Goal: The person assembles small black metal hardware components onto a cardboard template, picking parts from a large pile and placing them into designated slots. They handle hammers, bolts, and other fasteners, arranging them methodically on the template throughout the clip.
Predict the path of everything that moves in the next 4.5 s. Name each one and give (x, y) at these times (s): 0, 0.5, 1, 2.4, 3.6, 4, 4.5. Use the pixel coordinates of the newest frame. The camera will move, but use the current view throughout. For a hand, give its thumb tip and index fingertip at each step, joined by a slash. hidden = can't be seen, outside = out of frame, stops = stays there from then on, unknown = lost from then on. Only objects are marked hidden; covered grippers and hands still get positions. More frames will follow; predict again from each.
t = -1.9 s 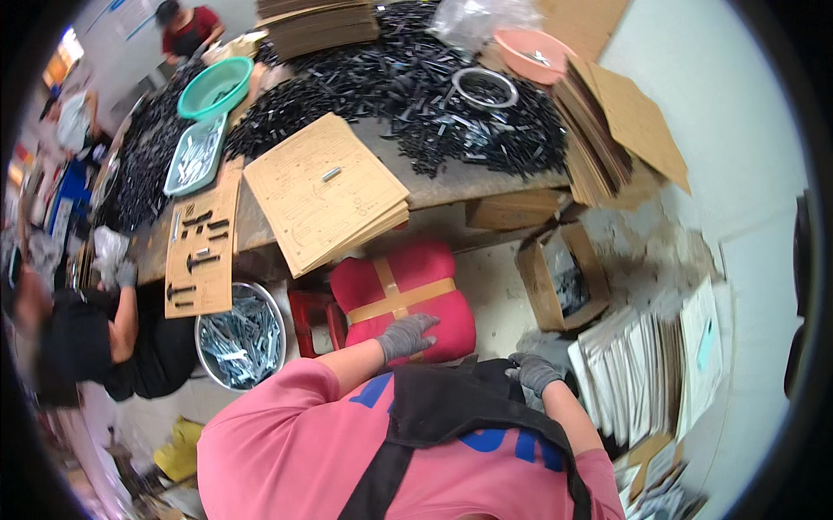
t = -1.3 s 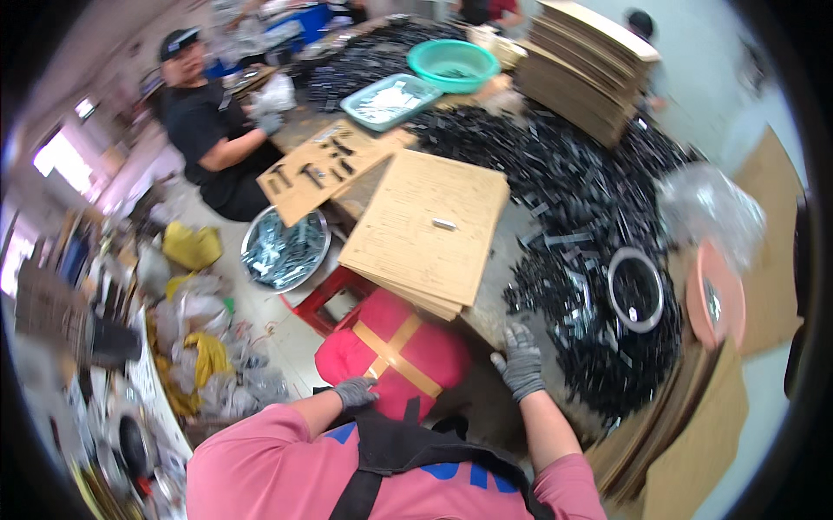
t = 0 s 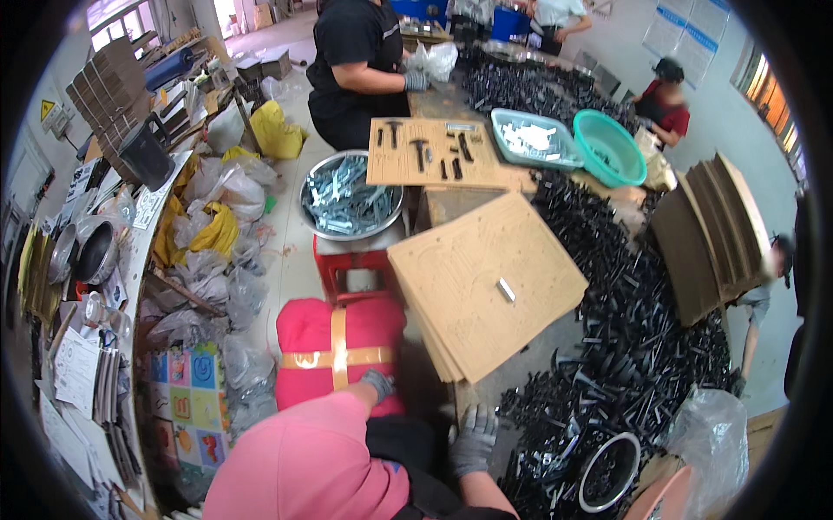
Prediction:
left hand: (382, 393)/(391, 389) (332, 344)/(332, 311) (334, 323)/(346, 310) (427, 242)/(449, 234) (507, 272)/(530, 258) (443, 243)/(451, 222) (451, 241)/(463, 215)
right hand: (452, 431)/(473, 407) (450, 434)/(467, 418) (449, 460)/(464, 441) (476, 410)/(493, 402) (431, 309)/(436, 305) (500, 363)/(521, 359) (528, 373)/(546, 366)

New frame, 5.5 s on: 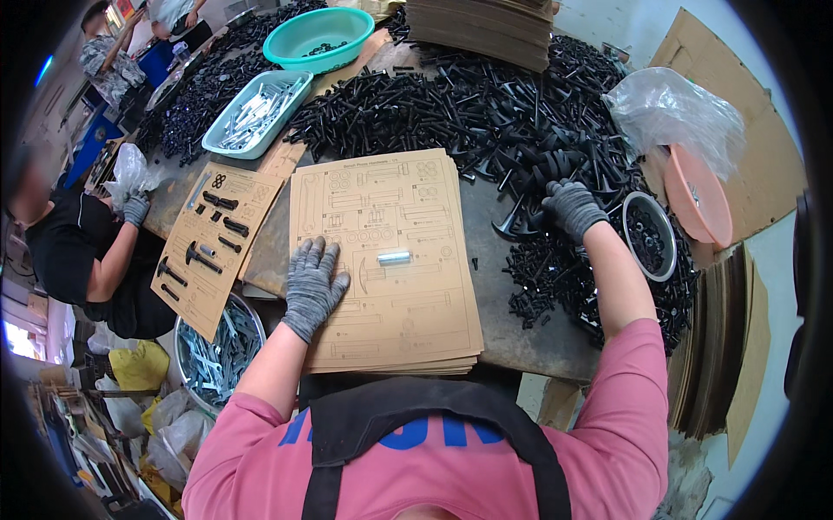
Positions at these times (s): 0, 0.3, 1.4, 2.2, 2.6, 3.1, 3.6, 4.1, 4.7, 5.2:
black hammer-shaped T-bolt: hidden hidden (509, 284) (364, 342) (366, 337) (350, 327) (340, 327) (319, 319) (329, 320) (336, 320)
right hand: (557, 211)/(548, 205) (532, 216)/(530, 196) (526, 264)/(522, 249) (383, 332)/(376, 321) (395, 335)/(402, 320) (411, 324)/(413, 314) (410, 318)/(412, 309) (390, 314)/(392, 303) (390, 317)/(393, 308) (492, 324)/(494, 308)

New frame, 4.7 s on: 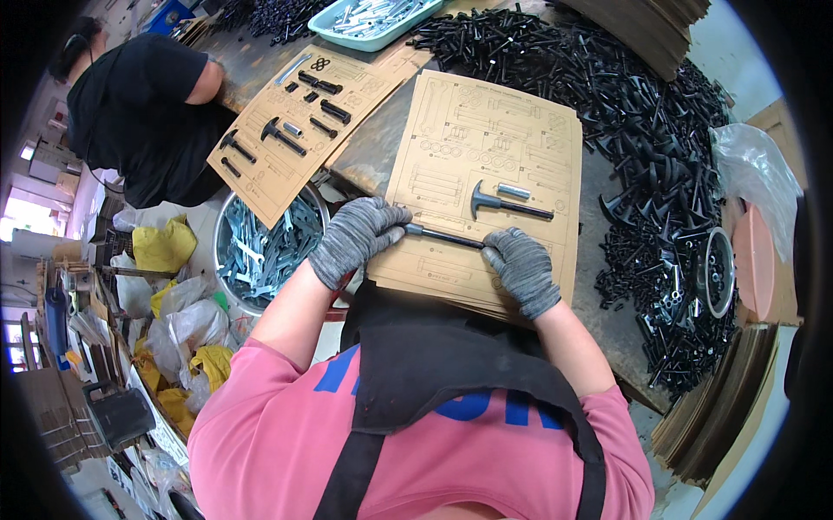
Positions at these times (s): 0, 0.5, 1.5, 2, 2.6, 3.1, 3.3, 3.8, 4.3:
black hammer-shaped T-bolt: (437, 235) (455, 237) (479, 240) stops
pair of long black bolts: hidden hidden hidden (649, 215) (546, 148) (551, 160) stops
long black hex bolt: hidden hidden hidden hidden (596, 201) (595, 188) (593, 194) (547, 181) (546, 182)
left hand: (402, 233)/(406, 215) (413, 219)/(416, 193) (628, 244)/(632, 232) (629, 229)/(625, 227) (532, 148)/(524, 140) (534, 165)/(541, 150) (534, 165)/(541, 152) (526, 147)/(531, 128) (519, 177)/(523, 172)
right hand: (485, 252)/(488, 245) (575, 293)/(580, 278) (624, 320)/(630, 313) (643, 267)/(639, 259) (599, 218)/(602, 207) (591, 201)/(596, 178) (593, 204)/(595, 194) (557, 189)/(563, 174) (595, 221)/(599, 211)

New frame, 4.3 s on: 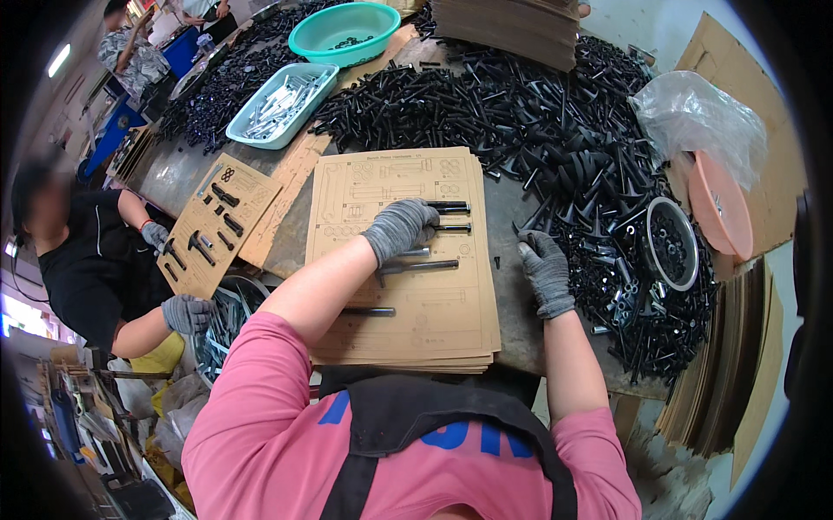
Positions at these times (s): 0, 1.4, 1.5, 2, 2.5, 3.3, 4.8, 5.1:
long black hex bolt: (526, 242) (363, 335) (365, 336) hidden hidden (366, 339) stops
bunch of small black screws: hidden hidden hidden hidden (540, 296) (391, 196) (403, 207) (401, 207)
left hand: (430, 231)/(433, 225) (315, 266)/(312, 248) (321, 264)/(320, 244) (515, 311)/(534, 283) (525, 307)/(533, 297) (379, 198)/(393, 196) (404, 217)/(403, 204) (406, 218)/(405, 204)
right hand: (519, 246)/(520, 235) (387, 339)/(385, 328) (402, 337)/(398, 321) (546, 331)/(567, 315) (552, 324)/(555, 312) (442, 210)/(438, 202) (419, 202)/(421, 200) (446, 194)/(448, 182)

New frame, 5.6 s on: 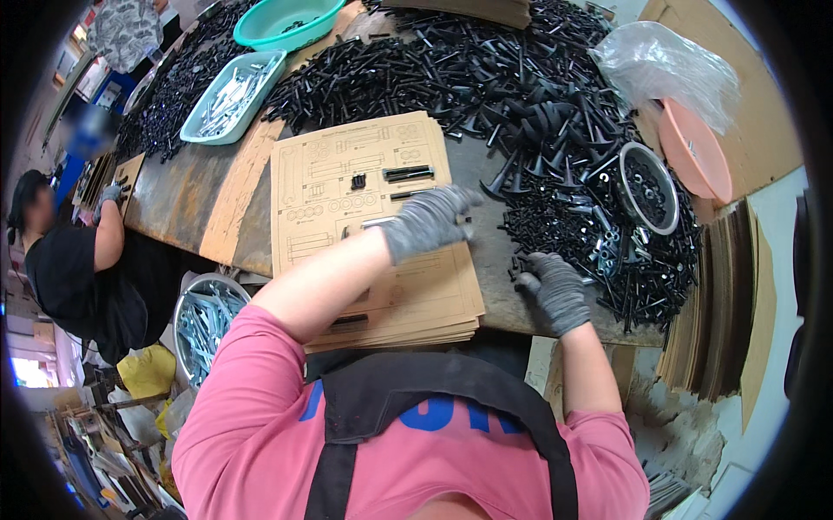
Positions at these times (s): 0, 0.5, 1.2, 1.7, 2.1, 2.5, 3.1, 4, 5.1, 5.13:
bunch of small black screws: hidden hidden (500, 205) (322, 184) (317, 190) (310, 189) (323, 189) (328, 189) (318, 193) (318, 193)
left hand: (465, 227)/(469, 199) (488, 225)/(491, 218) (488, 220)/(492, 205) (307, 190)/(319, 184) (310, 195)/(321, 174) (308, 193)/(312, 173) (304, 205)/(301, 185) (328, 199)/(324, 187) (295, 206)/(286, 191) (291, 209)/(282, 193)
right hand: (524, 276)/(532, 259) (510, 264)/(511, 262) (505, 250)/(505, 248) (515, 225)/(513, 217) (497, 196)/(493, 195) (346, 183)/(341, 180) (349, 177)/(349, 169) (345, 180)/(347, 181) (245, 493)/(160, 467) (251, 495)/(165, 474)

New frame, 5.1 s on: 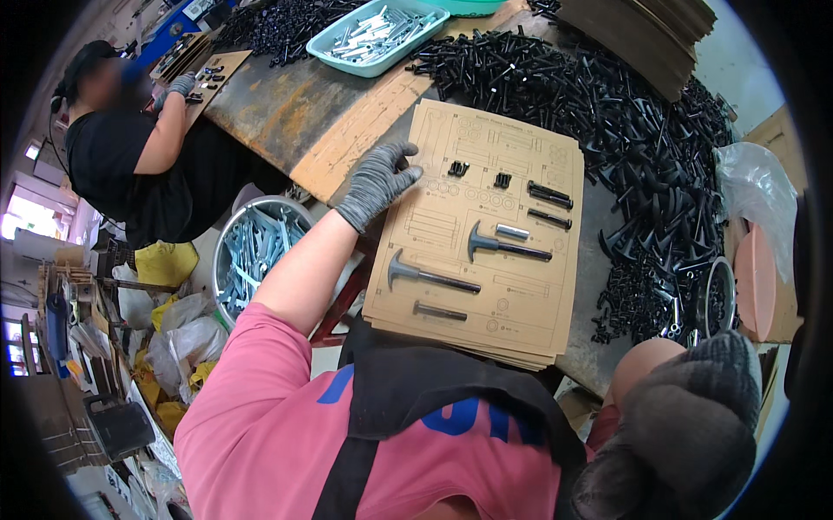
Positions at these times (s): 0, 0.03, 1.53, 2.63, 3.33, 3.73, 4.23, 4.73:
stack of printed cardboard templates: (476, 227) (476, 227) (479, 229) (490, 240) stops
black hammer-shaped T-bolt: (506, 247) (506, 247) (506, 247) (506, 247) (519, 270) stops
handful of medium black bolts: hidden hidden hidden hidden (486, 47) (541, 96) (501, 136) (487, 153)
medium black bolt: hidden hidden hidden hidden hidden hidden (543, 158) (518, 170)
left hand: (422, 172)/(416, 153) (417, 173)/(411, 153) (401, 188)/(413, 183) (493, 98)/(485, 49) (486, 56)/(486, 43) (536, 103)/(533, 87) (509, 122)/(507, 121) (480, 146)/(476, 139)
right hand: outside outside (568, 265)/(569, 249) (570, 271)/(573, 255) (554, 286)/(556, 266) (551, 176)/(591, 108) (536, 167)/(539, 156) (522, 179)/(529, 167)

